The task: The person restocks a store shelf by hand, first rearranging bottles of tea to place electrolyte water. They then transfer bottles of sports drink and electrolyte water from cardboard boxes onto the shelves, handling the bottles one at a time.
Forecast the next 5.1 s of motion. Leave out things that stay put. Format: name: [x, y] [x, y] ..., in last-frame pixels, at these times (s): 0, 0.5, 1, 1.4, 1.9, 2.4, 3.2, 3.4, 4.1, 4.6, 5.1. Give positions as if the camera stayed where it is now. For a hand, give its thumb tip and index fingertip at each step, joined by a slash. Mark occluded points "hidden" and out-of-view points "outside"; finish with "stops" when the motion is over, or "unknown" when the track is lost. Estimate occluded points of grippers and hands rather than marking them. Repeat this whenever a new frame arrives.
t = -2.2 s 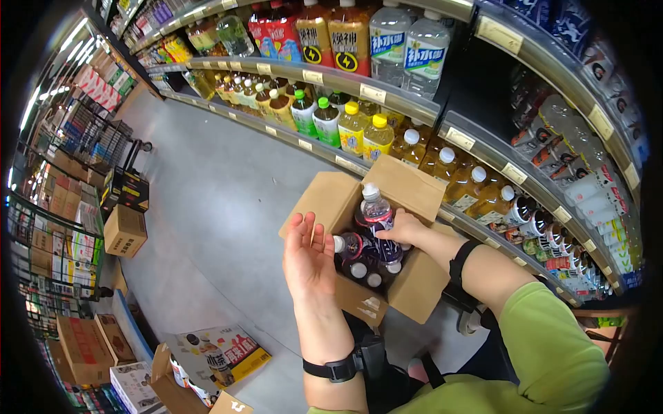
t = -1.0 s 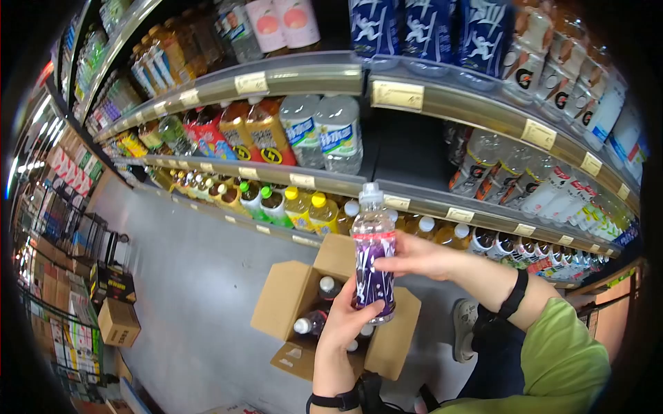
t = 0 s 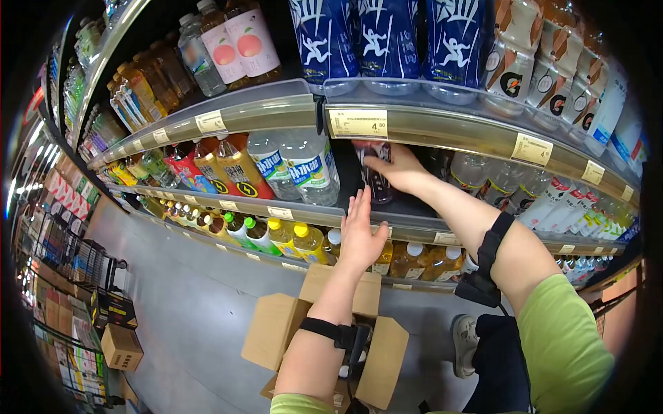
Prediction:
purple sports drink bottle: hidden hidden hidden [330, 335] [346, 331] [391, 260] [409, 168] stops
purple sports drink bottle: hidden hidden hidden hidden hidden [368, 348] hidden hidden hidden hidden [354, 336]
left hand: [384, 224]/[365, 186] [381, 238]/[369, 205] [305, 300]/[300, 293] [312, 346]/[306, 337] [330, 336]/[317, 321] [323, 248]/[326, 246] [375, 209]/[355, 176] [374, 202]/[352, 168] [366, 210]/[352, 188] [326, 329]/[320, 323] [324, 334]/[321, 326]
right hand: [364, 162]/[374, 140] [359, 168]/[386, 136] [348, 337]/[349, 332] [333, 342]/[330, 330] [351, 340]/[337, 309] [386, 293]/[386, 237] [397, 166]/[420, 143] [399, 168]/[424, 145] [403, 203]/[433, 171] [355, 338]/[353, 333] [362, 344]/[356, 340]

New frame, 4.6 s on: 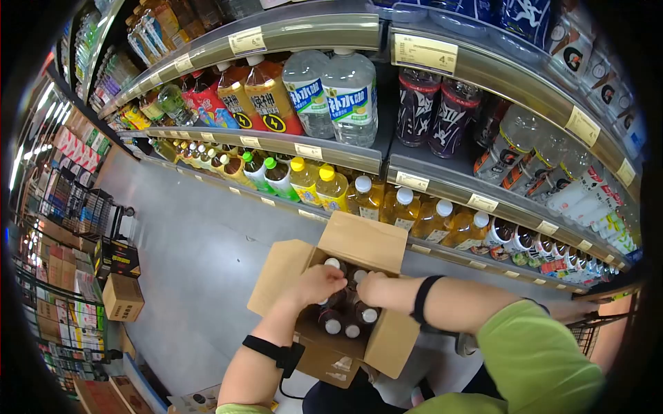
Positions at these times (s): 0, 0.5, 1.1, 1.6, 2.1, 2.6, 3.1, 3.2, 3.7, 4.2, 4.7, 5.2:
purple sports drink bottle: hidden [366, 295] [386, 275] [389, 169] [425, 162] [474, 129] [445, 116] [460, 116] [473, 129] [471, 128] [472, 134] [476, 131]
left hand: [346, 283]/[339, 276] [340, 289]/[338, 280] [383, 316]/[387, 265] [425, 200]/[406, 169] [450, 176]/[420, 127] [468, 156]/[461, 131] [440, 133]/[444, 128] [454, 132]/[447, 129] [474, 157]/[449, 127] [475, 146]/[446, 112] [469, 143]/[458, 111] [468, 155]/[453, 114]
right hand: [370, 297]/[368, 292] [375, 305]/[369, 300] [404, 255]/[395, 245] [446, 134]/[484, 110] [458, 130]/[467, 118] [481, 154]/[498, 123] [456, 137]/[483, 110] [465, 133]/[491, 112] [495, 184]/[492, 164] [490, 183]/[489, 162] [487, 182]/[486, 160] [486, 181]/[484, 160]

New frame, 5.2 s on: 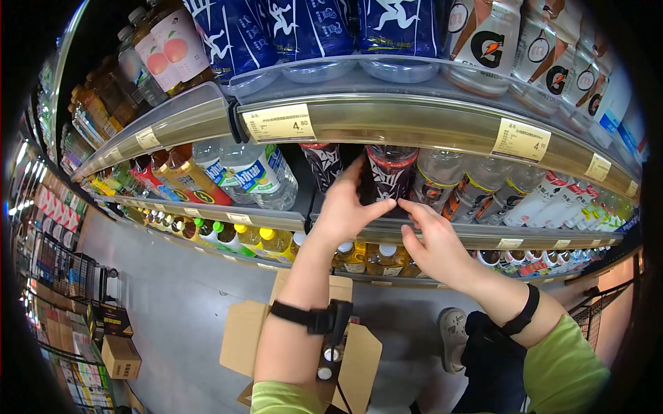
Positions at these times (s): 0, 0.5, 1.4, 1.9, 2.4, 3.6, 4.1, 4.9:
purple sports drink bottle: [324, 166] [333, 169] [355, 154] [352, 160] stops
purple sports drink bottle: hidden hidden hidden [308, 337] [311, 333] [298, 216] [292, 165] [315, 165]
left hand: [386, 200]/[364, 157] [345, 189]/[320, 169] [367, 163]/[334, 145] [279, 251]/[274, 234] [215, 345]/[217, 338] [324, 220]/[292, 190] [329, 179]/[296, 177] [337, 168]/[304, 171]
right hand: [407, 228]/[404, 204] [394, 226]/[389, 203] [378, 209]/[384, 172] [334, 311]/[333, 301] [316, 330]/[314, 321] [326, 275]/[299, 214] [366, 267]/[354, 235] [381, 259]/[374, 236]

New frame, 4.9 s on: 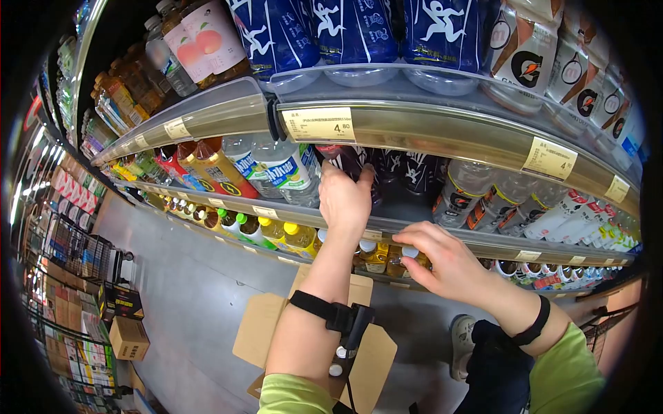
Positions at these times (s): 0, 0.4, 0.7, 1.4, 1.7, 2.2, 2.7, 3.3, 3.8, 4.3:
purple sports drink bottle: [417, 173] [417, 173] [417, 173] [417, 173] [417, 173] [417, 173] [417, 173] [415, 164] [411, 160] [411, 160]
purple sports drink bottle: [347, 166] [346, 161] [344, 159] [343, 158] [345, 158] [347, 159] [345, 158] [346, 158] [365, 152] [377, 156]
left hand: [368, 170]/[335, 171] [361, 163]/[330, 160] [362, 159]/[323, 150] [364, 166]/[327, 150] [366, 171]/[331, 151] [365, 175]/[328, 152] [358, 175]/[328, 151] [357, 174]/[327, 152] [374, 166]/[347, 137] [370, 213]/[362, 196]
right hand: [407, 263]/[402, 240] [397, 240]/[394, 219] [393, 235]/[391, 211] [385, 220]/[388, 188] [374, 204]/[377, 175] [373, 175]/[373, 149] [407, 217]/[412, 188] [395, 194]/[409, 158] [398, 221]/[397, 193] [398, 226]/[395, 201]

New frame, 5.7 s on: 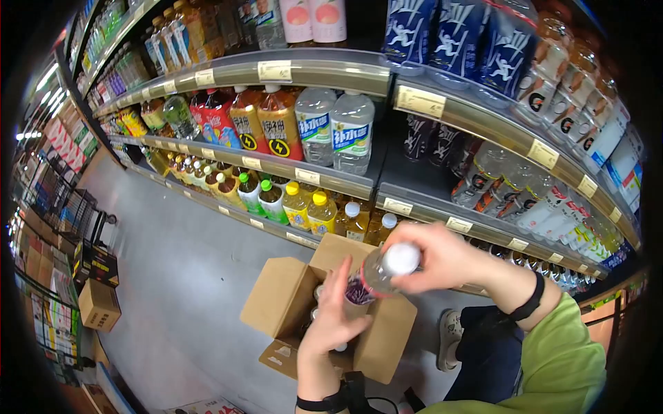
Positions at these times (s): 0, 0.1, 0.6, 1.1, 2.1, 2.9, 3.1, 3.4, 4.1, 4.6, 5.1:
purple sports drink bottle: [377, 275] [397, 258] [415, 236] [430, 175] [451, 170] stops
purple sports drink bottle: hidden hidden [353, 338] hidden hidden [318, 337] [313, 332] [324, 318] [408, 166] [412, 146] [427, 151]
left hand: [365, 318]/[346, 259] [386, 309]/[358, 257] [417, 284]/[392, 247] [438, 192]/[426, 166] [462, 183]/[441, 155] [261, 291]/[259, 284] [265, 290]/[265, 283] [294, 297]/[285, 273] [414, 187]/[404, 166] [424, 158]/[394, 149] [430, 167]/[410, 146]
right hand: [397, 282]/[391, 252] [411, 259]/[411, 231] [418, 259]/[428, 221] [453, 191]/[459, 153] [466, 224]/[465, 206] [332, 341]/[318, 334] [317, 343]/[308, 336] [324, 321]/[326, 303] [476, 241]/[476, 205] [480, 233]/[480, 206] [447, 216]/[447, 185]

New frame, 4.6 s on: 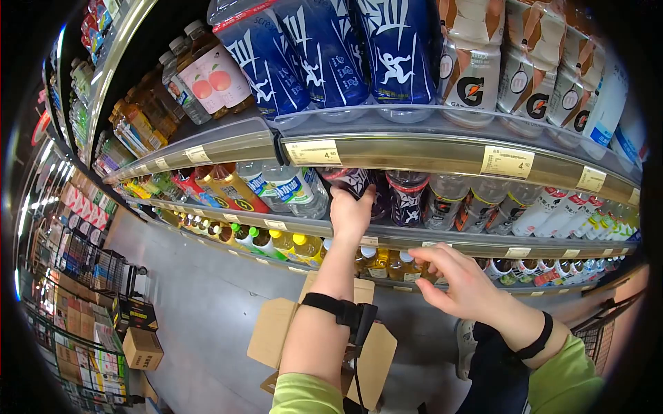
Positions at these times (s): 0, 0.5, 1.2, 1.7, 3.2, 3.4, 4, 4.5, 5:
purple sports drink bottle: [407, 197] [407, 197] [407, 197] [407, 197] [407, 184] [403, 173] [400, 176] [414, 186] [414, 186]
purple sports drink bottle: [350, 183] [369, 184] [366, 183] [369, 176] [369, 176] [369, 176] [369, 176] [369, 176] hidden
purple sports drink bottle: [326, 341] [326, 341] [326, 341] [326, 341] [330, 305] [327, 305] [347, 301] [383, 213] [355, 193]
left hand: [372, 188]/[342, 185] [384, 195]/[358, 177] [375, 190]/[352, 169] [253, 332]/[253, 326] [336, 334]/[299, 308] [330, 332]/[292, 307] [350, 332]/[313, 304] [413, 235]/[366, 196] [383, 194]/[363, 185]
right hand: [421, 285]/[416, 253] [406, 250]/[402, 216] [406, 250]/[402, 215] [339, 339]/[339, 326] [405, 227]/[390, 197] [402, 210]/[389, 184] [395, 218]/[387, 187] [413, 248]/[414, 199] [405, 248]/[399, 210]

